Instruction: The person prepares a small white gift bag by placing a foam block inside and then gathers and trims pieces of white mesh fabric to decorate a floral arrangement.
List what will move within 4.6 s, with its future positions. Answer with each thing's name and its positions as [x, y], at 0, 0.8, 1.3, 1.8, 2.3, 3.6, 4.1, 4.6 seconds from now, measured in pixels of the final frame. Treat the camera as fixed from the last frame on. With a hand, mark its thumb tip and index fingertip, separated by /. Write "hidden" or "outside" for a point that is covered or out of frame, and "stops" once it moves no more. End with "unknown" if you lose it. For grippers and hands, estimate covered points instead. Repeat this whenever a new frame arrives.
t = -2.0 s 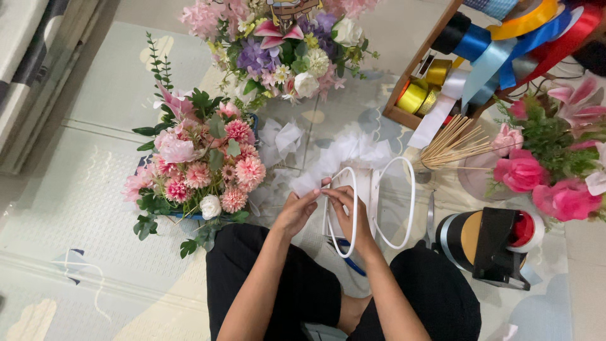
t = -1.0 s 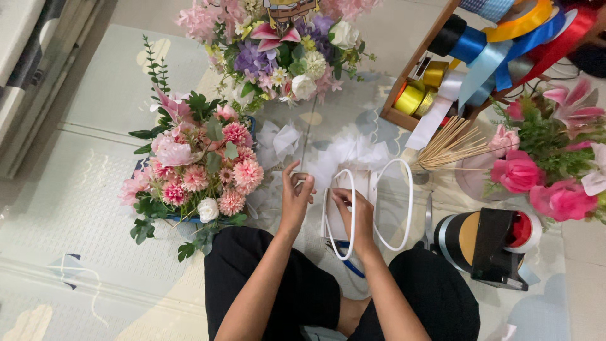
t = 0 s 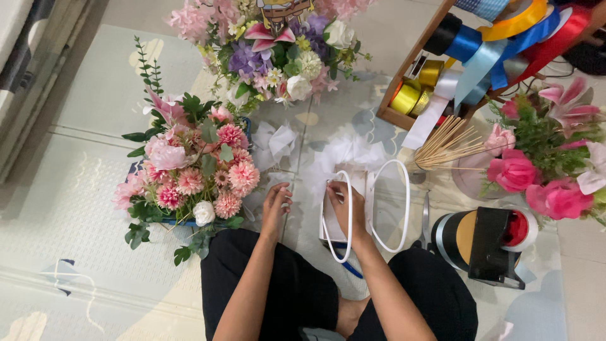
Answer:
white mesh tuft on a stick: [262, 192] [262, 192] [262, 192] [262, 192] [262, 192] [262, 192] [262, 192] [247, 202]
left hand: [283, 188]/[287, 185] [291, 191]/[293, 188] [287, 192]/[290, 189] [278, 195]/[281, 192] [251, 208]/[256, 204] [255, 215]/[261, 210] [216, 222]/[226, 219] [221, 218]/[230, 214]
right hand: [328, 189]/[329, 187] [329, 191]/[331, 190] [330, 195]/[332, 194] [330, 193]/[330, 193] [332, 200]/[333, 189] [342, 269]/[333, 265] [271, 216]/[265, 212] [281, 221]/[284, 220]

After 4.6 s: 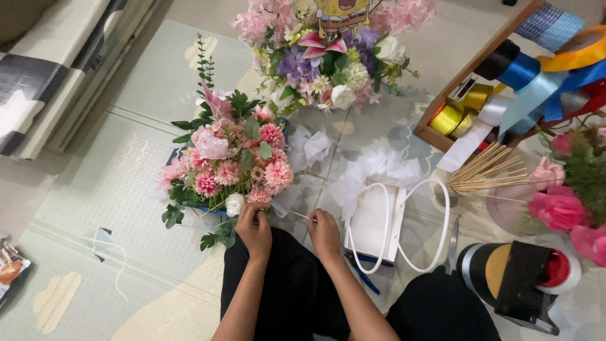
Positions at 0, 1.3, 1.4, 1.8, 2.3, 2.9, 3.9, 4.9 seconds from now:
white mesh tuft on a stick: [288, 197] [328, 198] [328, 198] [329, 200] [331, 199] [340, 198] [324, 199] [337, 199]
left hand: [256, 210]/[265, 207] [316, 208]/[309, 206] [318, 208]/[309, 203] [317, 209]/[308, 206] [322, 213]/[317, 210] [323, 217]/[311, 214] [321, 214]/[317, 209] [324, 217]/[316, 202]
right hand: [309, 222]/[312, 222] [324, 234]/[326, 224] [327, 225]/[328, 215] [324, 212]/[325, 212] [326, 212]/[327, 208] [325, 211]/[333, 203] [324, 214]/[326, 210] [330, 202]/[331, 205]

